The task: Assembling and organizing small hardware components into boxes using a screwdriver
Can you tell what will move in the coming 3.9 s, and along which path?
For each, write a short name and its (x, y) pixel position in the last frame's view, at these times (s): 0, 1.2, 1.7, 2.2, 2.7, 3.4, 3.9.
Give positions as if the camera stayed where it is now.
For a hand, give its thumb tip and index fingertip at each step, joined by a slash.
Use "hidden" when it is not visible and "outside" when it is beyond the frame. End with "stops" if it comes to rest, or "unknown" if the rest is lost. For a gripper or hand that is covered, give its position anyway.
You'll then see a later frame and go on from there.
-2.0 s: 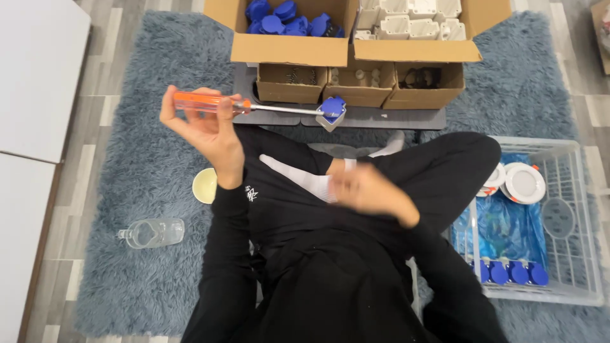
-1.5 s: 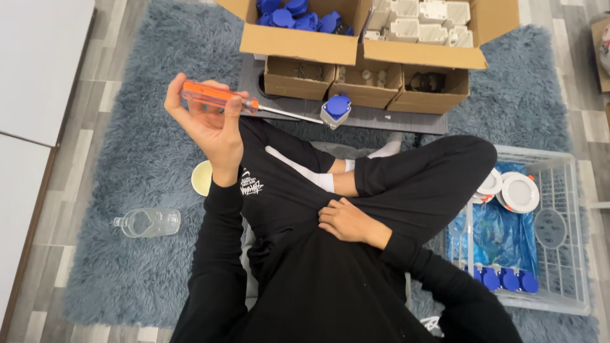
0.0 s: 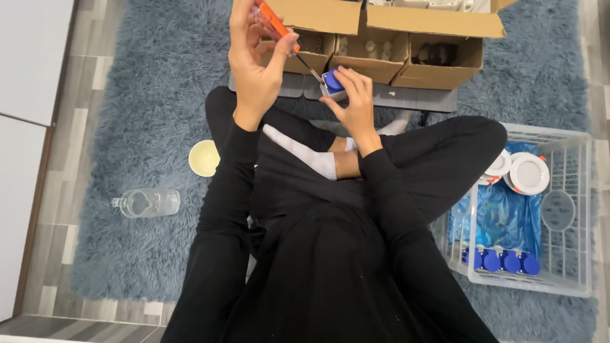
orange-handled screwdriver: (292, 45) (325, 51) (326, 49) (329, 48) (330, 40) (333, 45) (334, 45)
left hand: (296, 39)/outside (320, 28)/outside (319, 27)/outside (324, 31)/outside (334, 39)/(337, 3) (340, 39)/(339, 4) (339, 37)/(342, 4)

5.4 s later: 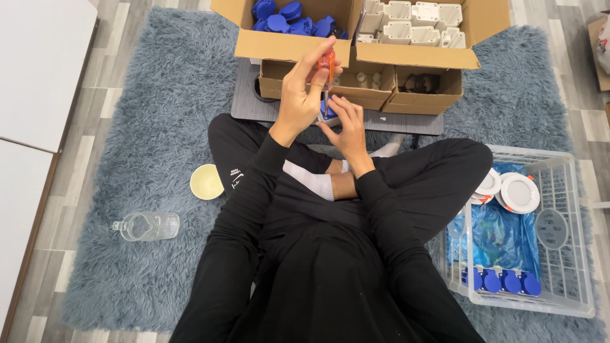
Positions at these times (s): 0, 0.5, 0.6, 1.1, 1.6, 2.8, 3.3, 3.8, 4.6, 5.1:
orange-handled screwdriver: (328, 78) (328, 79) (329, 75) (327, 72) (328, 76) (329, 78) (329, 74) (329, 76) (326, 194) (321, 227)
assembled blue and white socket: (328, 111) (329, 111) (329, 114) (330, 112) (330, 114) (329, 110) (330, 114) (331, 113) (330, 111) (339, 128)
left hand: (331, 71)/(332, 43) (328, 71)/(333, 45) (343, 79)/(337, 45) (335, 75)/(331, 44) (345, 78)/(337, 47) (329, 71)/(334, 46) (340, 78)/(335, 48) (338, 87)/(329, 46) (336, 211)/(353, 179) (333, 203)/(337, 189)
right hand: (319, 123)/(329, 100) (318, 123)/(329, 100) (320, 122)/(329, 99) (319, 123)/(329, 99) (320, 123)/(329, 99) (319, 123)/(329, 100) (320, 123)/(329, 100) (322, 123)/(329, 101) (322, 115)/(329, 99) (332, 135)/(350, 108)

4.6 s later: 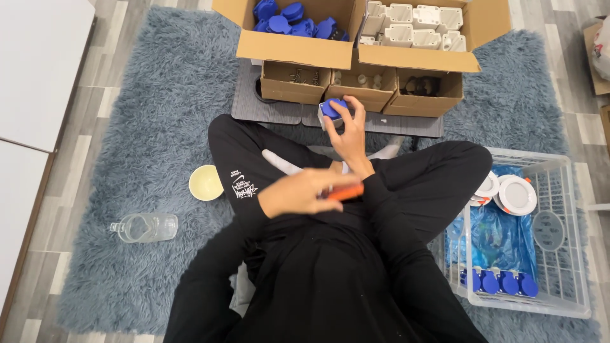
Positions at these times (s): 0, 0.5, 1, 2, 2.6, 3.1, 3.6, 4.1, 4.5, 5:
orange-handled screwdriver: (330, 194) (323, 226) stops
assembled blue and white socket: (332, 112) (340, 130) (329, 174) (328, 176) (331, 175) (331, 176) (334, 176) (328, 179) (330, 177) (332, 175)
left hand: (340, 211)/(356, 180) (335, 205)/(338, 191) (319, 169)/(324, 158) (330, 186)/(325, 163) (328, 182)/(325, 161) (326, 182)/(326, 162) (330, 187)/(327, 158) (326, 181)/(329, 166) (329, 184)/(326, 161) (329, 183)/(326, 159)
right hand: (324, 117)/(331, 101) (334, 137)/(351, 110) (326, 188)/(338, 158) (330, 181)/(334, 163) (334, 177)/(336, 163) (336, 177)/(335, 163) (331, 182)/(337, 160) (330, 185)/(333, 163) (329, 185)/(337, 164) (331, 184)/(338, 161)

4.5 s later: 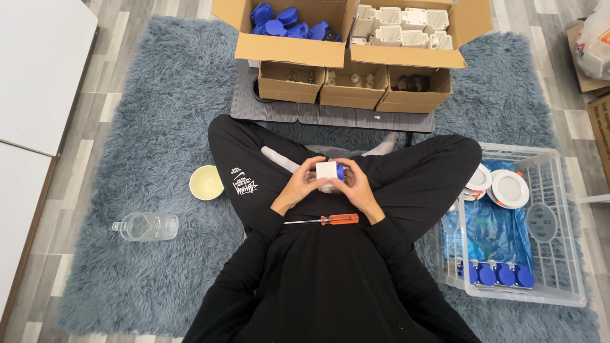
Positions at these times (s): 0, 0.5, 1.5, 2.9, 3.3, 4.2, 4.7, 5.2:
assembled blue and white socket: (329, 172) (330, 171) (330, 172) (331, 174) (352, 179) (536, 256) (530, 271) (534, 270)
left hand: (328, 179)/(324, 157) (328, 178)/(324, 156) (329, 187)/(324, 156) (330, 189)/(327, 160) (343, 198)/(346, 176) (336, 191)/(339, 177) (334, 194)/(335, 181) (328, 183)/(333, 169)
right hand: (328, 181)/(335, 160) (330, 180)/(335, 157) (329, 179)/(335, 157) (335, 172)/(332, 163) (347, 185)/(347, 169) (533, 260)/(538, 248) (527, 275)/(527, 261) (521, 261)/(526, 248)

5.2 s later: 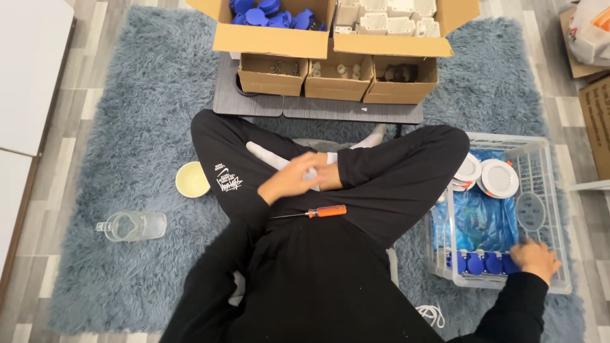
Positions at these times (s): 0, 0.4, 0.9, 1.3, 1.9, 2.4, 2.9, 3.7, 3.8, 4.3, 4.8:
blue socket cover with black core: (303, 19) (308, 16) (312, 13) (312, 22) (313, 17) outside (323, 98) (325, 100) (326, 101) (328, 88) (331, 85)
thin black rubber gasket: hidden hidden hidden hidden hidden hidden hidden (400, 73) (398, 72) (404, 55) (342, 95)
left hand: (322, 179)/(327, 164) (321, 34)/(321, 20) (316, 27)/(310, 4) (314, 39)/(307, 14) (304, 31)/(317, 2) (324, 11)/outside (323, 112)/(319, 103) (328, 112)/(324, 108) (329, 113)/(323, 109) (332, 98)/(326, 91) (332, 87)/(337, 87)
right hand: (516, 250)/(522, 238) (479, 149)/(484, 143) (441, 115)/(447, 116) (437, 112)/(442, 113) (440, 109)/(445, 109) (396, 63)/(396, 75) (380, 62)/(392, 69) (401, 80)/(402, 62) (403, 80)/(402, 67) (408, 61)/(411, 53) (348, 99)/(351, 88)

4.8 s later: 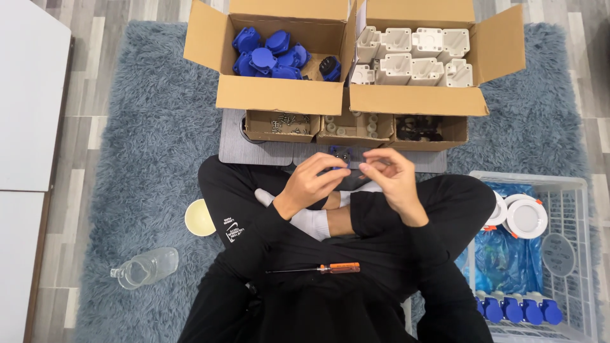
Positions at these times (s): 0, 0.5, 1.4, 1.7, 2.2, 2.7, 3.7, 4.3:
thin black rubber gasket: (355, 171) (347, 170) (345, 168) (344, 158) (343, 159) (343, 158) (341, 167) (338, 168)
left hand: (344, 171)/(349, 172) (336, 169)/(339, 171) (335, 171)/(337, 171) (334, 164)/(337, 163) (331, 162)/(336, 162) (334, 162)/(337, 164) (344, 179)/(332, 155) (342, 182)/(330, 156)
right hand: (362, 168)/(365, 155) (355, 172)/(355, 167) (356, 170)/(353, 170) (354, 164)/(353, 162) (352, 164)/(350, 162) (352, 165)/(351, 163) (351, 172)/(349, 172) (349, 177)/(350, 174)

